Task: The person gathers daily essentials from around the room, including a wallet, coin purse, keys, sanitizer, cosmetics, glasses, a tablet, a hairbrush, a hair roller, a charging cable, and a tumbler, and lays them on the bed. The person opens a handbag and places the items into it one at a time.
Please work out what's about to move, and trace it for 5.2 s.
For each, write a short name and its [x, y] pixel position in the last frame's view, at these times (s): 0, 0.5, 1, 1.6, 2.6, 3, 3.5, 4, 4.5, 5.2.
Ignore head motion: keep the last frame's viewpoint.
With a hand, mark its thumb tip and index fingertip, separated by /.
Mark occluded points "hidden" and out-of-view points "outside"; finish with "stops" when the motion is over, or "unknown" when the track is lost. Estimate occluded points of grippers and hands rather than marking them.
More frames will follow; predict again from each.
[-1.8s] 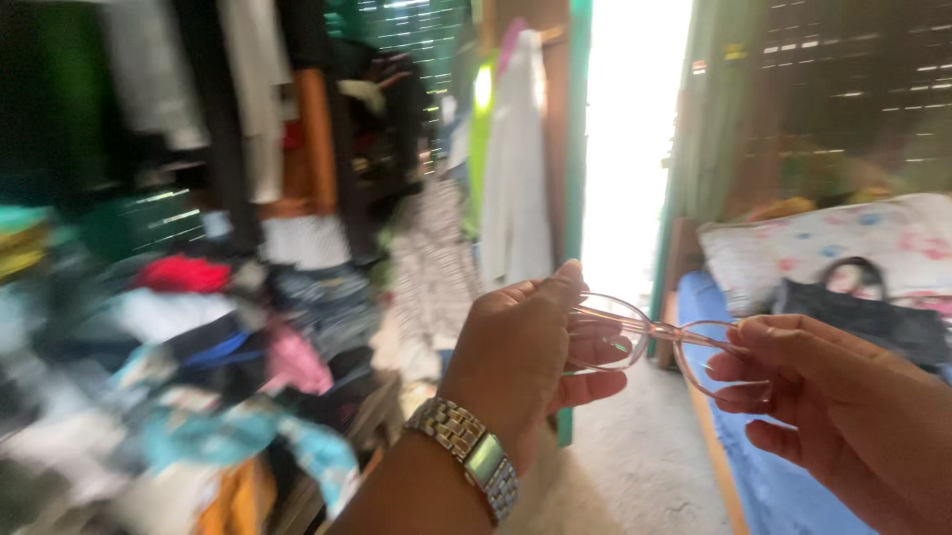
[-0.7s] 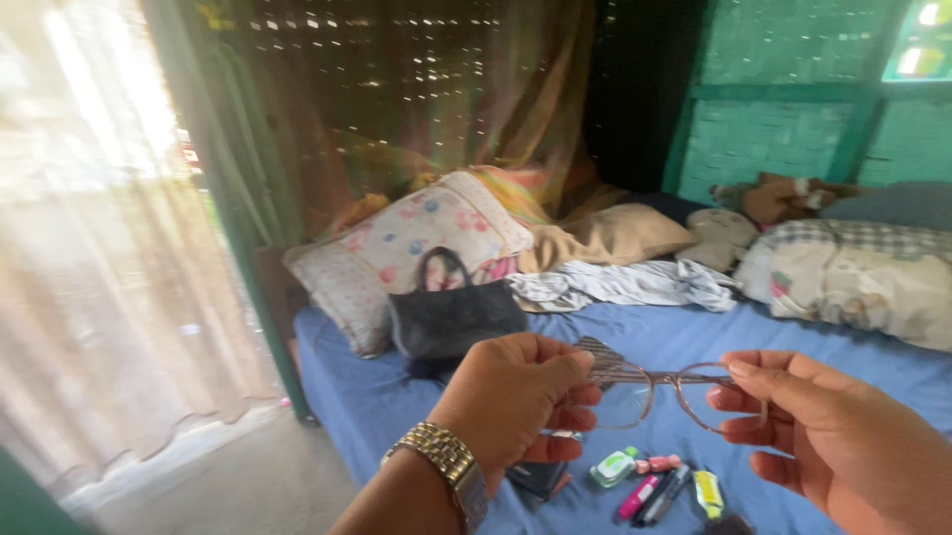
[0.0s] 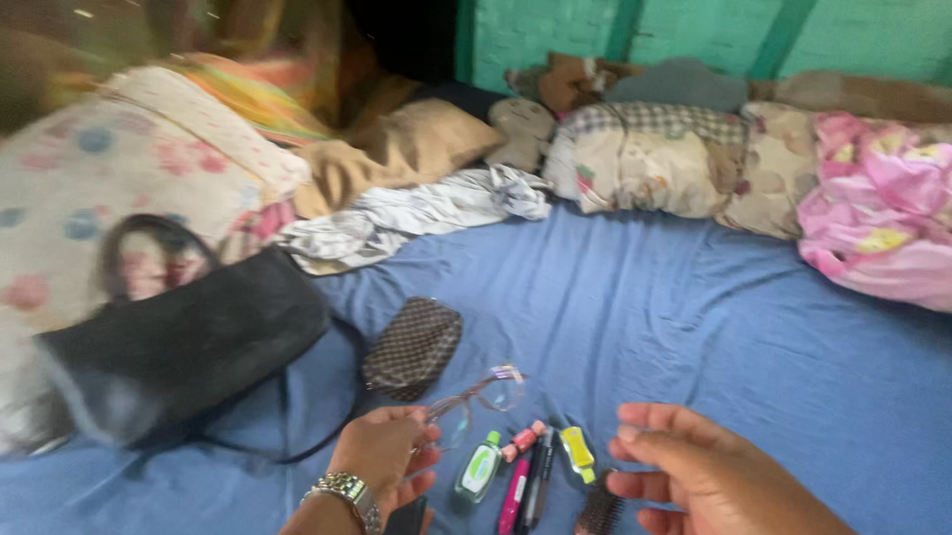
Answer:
left hand: [420, 415]/[427, 420] [446, 408]/[451, 407] [451, 406]/[453, 400] [467, 419]/[468, 431] unknown
right hand: [637, 440]/[632, 429] [576, 425]/[583, 434] [576, 453]/[587, 464] [593, 446]/[596, 453] unknown

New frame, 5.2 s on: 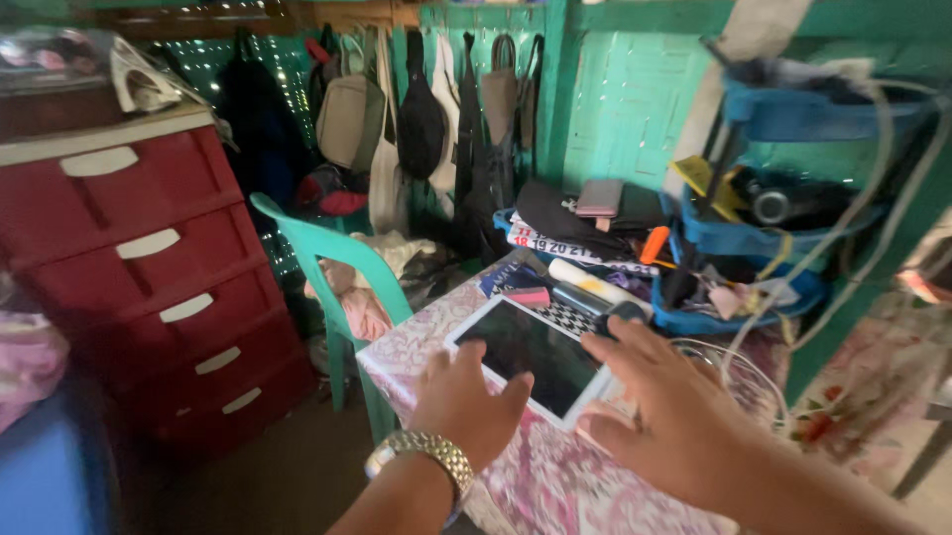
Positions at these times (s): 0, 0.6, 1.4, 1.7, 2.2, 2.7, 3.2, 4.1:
white tablet: [530, 357] [530, 357] [530, 357] [534, 333] [558, 345] [507, 313] [454, 409] hidden
left hand: [527, 383]/[475, 344] [509, 340]/[509, 369] [514, 317]/[506, 347] [528, 309]/[512, 338] [523, 320]/[513, 344] [481, 289]/[469, 301] [374, 387]/[377, 414] unknown
right hand: [601, 427]/[599, 338] [556, 356]/[559, 307] [579, 361]/[587, 325] [576, 350]/[581, 315] [582, 358]/[587, 326] [567, 334]/[572, 299] [514, 388]/[515, 387] outside

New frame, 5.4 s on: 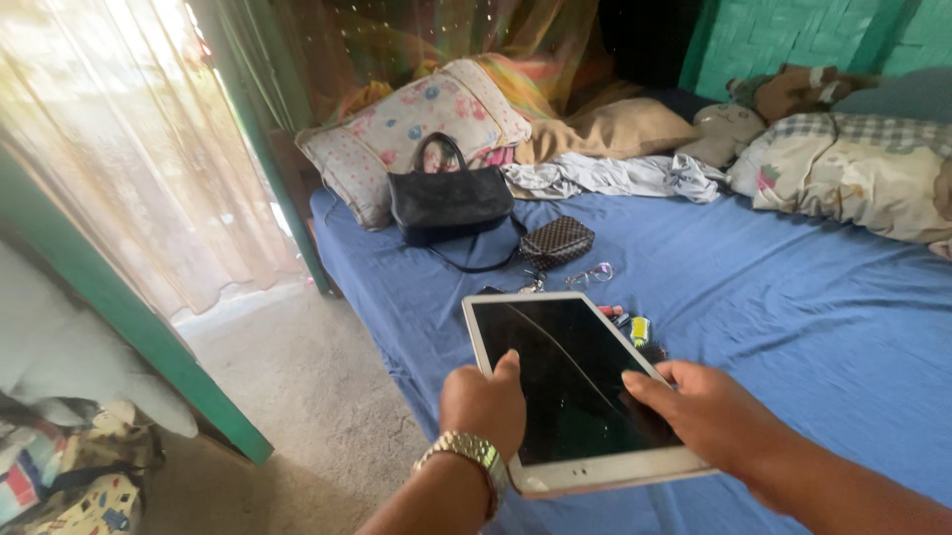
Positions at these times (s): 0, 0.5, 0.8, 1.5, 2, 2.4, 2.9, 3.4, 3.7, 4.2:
white tablet: [577, 386] [589, 273] [613, 250] [638, 259] [646, 270] [666, 275] [670, 293] stops
left hand: [512, 354]/[504, 393] [553, 241]/[541, 273] [581, 226]/[574, 253] [624, 252]/[625, 263] [657, 287]/[661, 299] [665, 287]/[677, 293] [666, 282]/[665, 305] [691, 271]/[688, 296] [755, 291]/[752, 313] outside
right hand: [630, 378]/[641, 409] [624, 282]/[641, 304] [643, 258]/[652, 277] [674, 287]/[694, 296] [675, 299]/[690, 313] [663, 300]/[674, 313] [656, 292]/[668, 307] [731, 147]/[722, 167] [844, 146]/[828, 175] unknown

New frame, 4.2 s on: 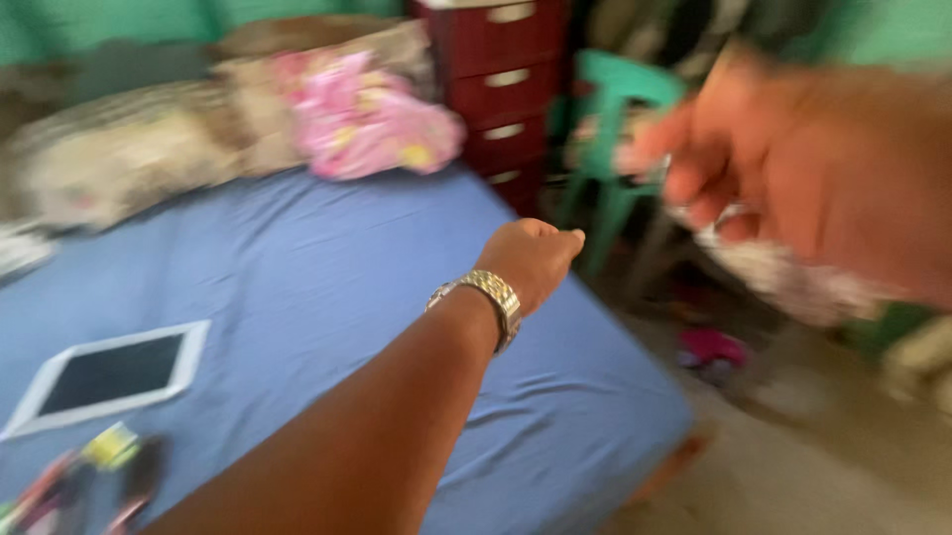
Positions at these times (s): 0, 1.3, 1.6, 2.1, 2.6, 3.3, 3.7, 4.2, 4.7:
cream and orange handheld fan: hidden [854, 199] [854, 199] [854, 199] [854, 199] [863, 174] [876, 124] [871, 129] [826, 205]
left hand: [575, 238]/[560, 256] [951, 185]/[912, 170] [942, 157]/[912, 146] [923, 158]/[883, 147] [911, 196]/[872, 169] [892, 151]/[859, 165] [910, 60]/[872, 81] [947, 36]/[885, 82] outside/[860, 200]
right hand: [652, 126]/[646, 161] outside outside outside outside [932, 173]/[924, 158] [900, 137]/[890, 133] [923, 157]/[886, 157] [888, 246]/[880, 261]

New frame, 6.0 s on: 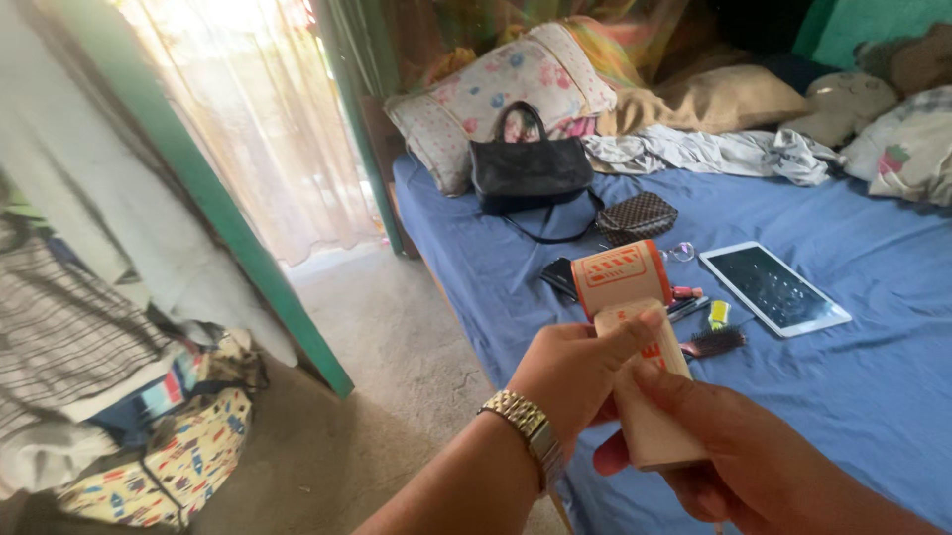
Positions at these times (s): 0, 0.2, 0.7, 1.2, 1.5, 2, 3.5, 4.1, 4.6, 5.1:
cream and orange handheld fan: [637, 342] [674, 298] [691, 243] [711, 246] [728, 268] [741, 311] [749, 343] stops
rose-gold hairbrush: [708, 345] [708, 345] [708, 345] [708, 345] [708, 345] [708, 345] [688, 303] [692, 329] stops
left hand: [645, 320]/[652, 343] [689, 281]/[694, 312] [699, 273]/[699, 287] [718, 272]/[705, 295] [732, 292]/[721, 311] [728, 337]/[726, 343] [697, 276]/[685, 294] [738, 264]/[720, 282] [920, 360]/[881, 376] outside
right hand: [652, 363]/[608, 410] [682, 338]/[637, 356] [668, 275]/[676, 320] [692, 281]/[699, 321] [721, 316]/[717, 341] [729, 337]/[722, 350] [720, 341]/[763, 364] [741, 315]/[781, 312] outside unknown

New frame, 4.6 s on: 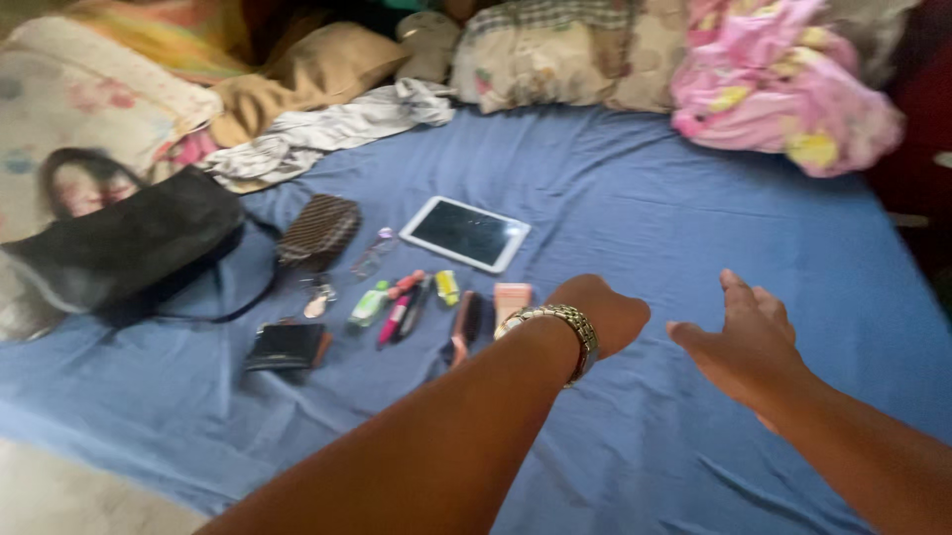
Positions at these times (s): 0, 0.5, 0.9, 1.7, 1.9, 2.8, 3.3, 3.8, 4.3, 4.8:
left hand: [630, 313]/[613, 336] outside outside unknown
right hand: [673, 329]/[734, 278] outside outside unknown

